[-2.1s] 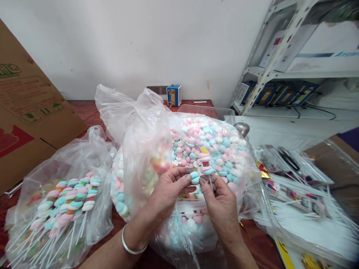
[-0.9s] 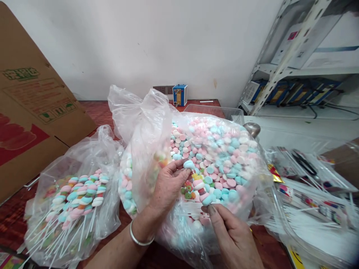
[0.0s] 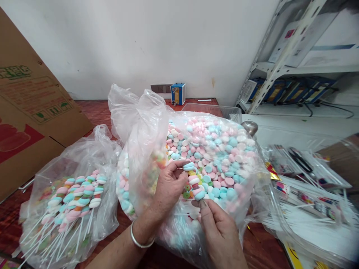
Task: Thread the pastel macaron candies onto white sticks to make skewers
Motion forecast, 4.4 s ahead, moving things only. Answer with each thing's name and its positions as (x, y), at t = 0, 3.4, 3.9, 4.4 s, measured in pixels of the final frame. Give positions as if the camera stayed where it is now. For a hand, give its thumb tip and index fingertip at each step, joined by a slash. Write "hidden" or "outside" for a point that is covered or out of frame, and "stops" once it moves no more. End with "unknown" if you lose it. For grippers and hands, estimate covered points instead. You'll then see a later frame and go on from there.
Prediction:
pastel candy skewer: (195, 185) (67, 187) (72, 185) hidden
left hand: (192, 170)/(190, 163) (72, 182)/(77, 177) (77, 186)/(73, 177) (77, 189)/(76, 175)

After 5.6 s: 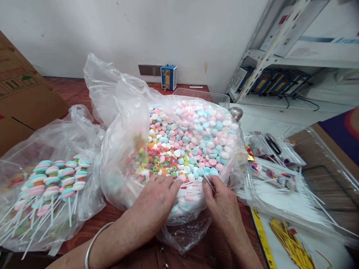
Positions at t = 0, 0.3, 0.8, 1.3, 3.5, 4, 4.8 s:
bunch of white sticks: (188, 190) (185, 188) (173, 199) (146, 159) hidden (125, 149) (176, 189)
white skewer stick: (208, 182) (212, 184) (194, 192) (188, 200) (180, 196) (183, 161) (206, 179)
left hand: (175, 196)/(181, 187) (166, 189)/(175, 184) (154, 201)/(165, 196) (141, 167)/(145, 161) unknown
right hand: (205, 181)/(203, 187) (208, 184)/(206, 191) (191, 201)/(188, 191) (200, 190)/(189, 188) (194, 194)/(188, 199) (190, 164)/(176, 160) (207, 182)/(204, 172)

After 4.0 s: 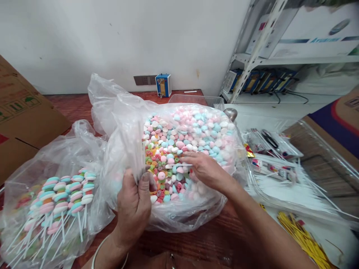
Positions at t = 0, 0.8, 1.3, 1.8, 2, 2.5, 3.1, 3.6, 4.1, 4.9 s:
bunch of white sticks: (137, 158) (184, 191) (178, 190) stops
white skewer stick: (187, 164) (210, 180) (193, 168) (205, 172) (205, 176) (204, 178) (192, 177) (189, 185) (186, 181) (175, 168)
pink and blue macaron candy: hidden hidden hidden (187, 173) (188, 173) (183, 172) (175, 165) (173, 165) (178, 169) (170, 166)
left hand: (145, 174)/(146, 177) (175, 196)/(176, 192) (169, 162)/(170, 166) (186, 173)/(184, 171) (187, 175)/(184, 169) (185, 175)/(186, 170) (181, 165)/(176, 164) (181, 168)/(174, 164) (180, 173)/(182, 168) (153, 160)/(157, 157)
right hand: (193, 167)/(179, 164) (212, 182)/(208, 173) (194, 171)/(192, 172) (190, 172)/(189, 172) (189, 176)/(188, 172) (187, 175)/(183, 172) (197, 185)/(188, 174) (196, 193)/(187, 185) (193, 191)/(185, 186) (183, 171)/(180, 176)

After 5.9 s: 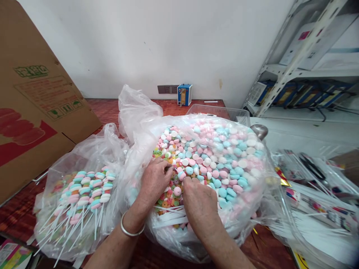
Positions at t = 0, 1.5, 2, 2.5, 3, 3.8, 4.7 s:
white skewer stick: (184, 179) (194, 184) (193, 187) (197, 195) (201, 172) (211, 172) (198, 192)
pink and blue macaron candy: (182, 176) (190, 179) (190, 180) (195, 190) (199, 165) (210, 168) (198, 191)
red gummy ring: hidden hidden (186, 174) (193, 180) (199, 173) (208, 161) (194, 183)
blue and white macaron candy: hidden hidden hidden hidden hidden (198, 175) (189, 170)
left hand: (171, 167)/(172, 170) (174, 165)/(177, 167) (184, 174)/(186, 170) (196, 178)/(192, 185) (190, 173)/(193, 168) (204, 182)/(204, 169) (193, 177)/(195, 167)
right hand: (192, 185)/(187, 188) (198, 189)/(195, 194) (197, 192)/(191, 191) (201, 206)/(191, 197) (199, 172)/(198, 175) (202, 176)/(197, 174) (200, 204)/(191, 211)

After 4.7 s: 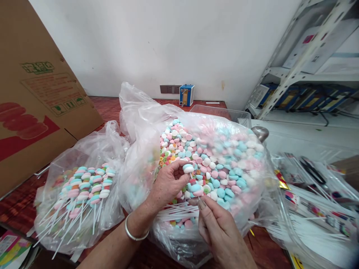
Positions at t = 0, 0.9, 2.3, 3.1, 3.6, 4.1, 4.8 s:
white skewer stick: (196, 191) (192, 187) (203, 183) (207, 190) (207, 190) (208, 189) (210, 196)
pink and blue macaron candy: (196, 190) (192, 186) (202, 181) (208, 190) (207, 191) (209, 189) (211, 199)
red gummy ring: (193, 182) (189, 177) hidden hidden hidden hidden (208, 191)
blue and white macaron candy: (188, 169) (187, 168) (196, 173) (200, 184) (200, 184) (201, 179) (205, 183)
yellow-green gummy ring: hidden hidden hidden hidden hidden (194, 174) (203, 170)
left hand: (192, 175)/(194, 166) (185, 159)/(192, 161) (180, 168)/(183, 161) (192, 172)/(193, 174) (188, 177)/(191, 177) (194, 173)/(196, 168) (203, 169)/(199, 171)
right hand: (198, 203)/(188, 209) (192, 194)/(186, 202) (206, 193)/(202, 199) (220, 199)/(216, 205) (215, 198)/(216, 208) (215, 198)/(212, 206) (212, 210)/(204, 208)

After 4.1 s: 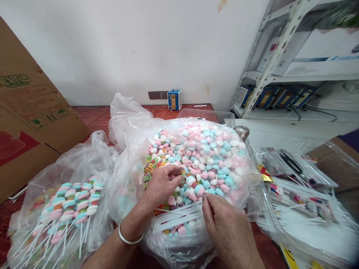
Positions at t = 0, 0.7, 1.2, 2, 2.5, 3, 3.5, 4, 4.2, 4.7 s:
white skewer stick: (199, 191) (200, 197) (202, 205) (201, 189) (204, 186) (203, 186) (204, 175) (206, 178) (199, 198) (197, 200)
pink and blue macaron candy: (199, 191) (201, 200) (203, 209) (203, 193) (205, 188) (204, 188) (203, 176) (206, 180) (201, 201) (200, 203)
red gummy ring: hidden (198, 193) (200, 200) (201, 187) (202, 183) (201, 182) (202, 169) (204, 174) (197, 194) (196, 196)
blue and white macaron candy: (191, 182) (195, 186) (195, 193) (198, 182) (199, 178) (198, 178) (201, 163) (202, 167) (194, 188) (193, 189)
yellow-green gummy ring: (184, 177) (189, 173) (190, 182) (194, 177) (197, 172) (195, 172) (200, 157) (201, 160) (190, 181) (189, 183)
pink and white macaron candy: hidden hidden hidden hidden hidden hidden (187, 175) (185, 174) (178, 167) (183, 171)
left hand: (184, 177)/(186, 172) (189, 173)/(187, 174) (192, 180)/(196, 181) (182, 177)/(190, 172) (171, 167)/(174, 169) (174, 166)/(175, 168) (187, 178)/(188, 174) (193, 175)/(187, 171) (185, 169)/(178, 164) (189, 177)/(187, 167)
right hand: (205, 200)/(203, 207) (203, 211)/(195, 211) (211, 224)/(201, 211) (203, 199)/(199, 206) (205, 195)/(203, 205) (205, 195)/(203, 204) (197, 183)/(194, 181) (202, 189)/(196, 190) (202, 210)/(194, 216) (202, 211)/(191, 221)

